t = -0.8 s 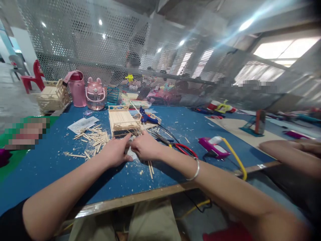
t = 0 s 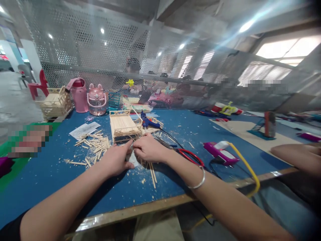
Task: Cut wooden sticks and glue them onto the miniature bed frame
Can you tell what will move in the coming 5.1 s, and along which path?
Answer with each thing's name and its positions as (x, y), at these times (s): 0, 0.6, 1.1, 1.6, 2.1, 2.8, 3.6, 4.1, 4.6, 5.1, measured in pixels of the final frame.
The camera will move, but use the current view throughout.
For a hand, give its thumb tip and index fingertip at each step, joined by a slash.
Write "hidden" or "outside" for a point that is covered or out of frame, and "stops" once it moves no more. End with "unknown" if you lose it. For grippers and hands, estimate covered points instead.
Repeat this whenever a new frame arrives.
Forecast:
short wooden stick piece: (132, 144) (135, 147) (133, 144) (134, 145) (134, 144) (135, 142) (134, 140) (142, 146) (136, 139) (134, 140)
left hand: (133, 165)/(133, 141) (135, 150)/(135, 149) (134, 145)/(135, 151) (135, 147)/(137, 146) (136, 144)/(134, 154) (140, 143)/(136, 149) (137, 140)/(135, 143) (139, 146)/(141, 149) (134, 142)/(135, 138) (136, 138)/(134, 140)
right hand: (135, 150)/(135, 154) (135, 145)/(135, 147) (136, 146)/(131, 144) (137, 141)/(137, 145) (135, 145)/(134, 146) (136, 145)/(134, 144) (182, 159)/(176, 151) (145, 144)/(147, 154) (139, 138)/(137, 141) (136, 142)/(135, 141)

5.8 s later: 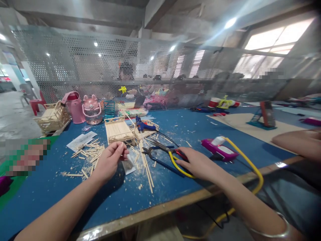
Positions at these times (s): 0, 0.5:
yellow-handled scissors: (172, 156) (175, 149)
right hand: (176, 159)/(175, 152) (168, 152)/(162, 140)

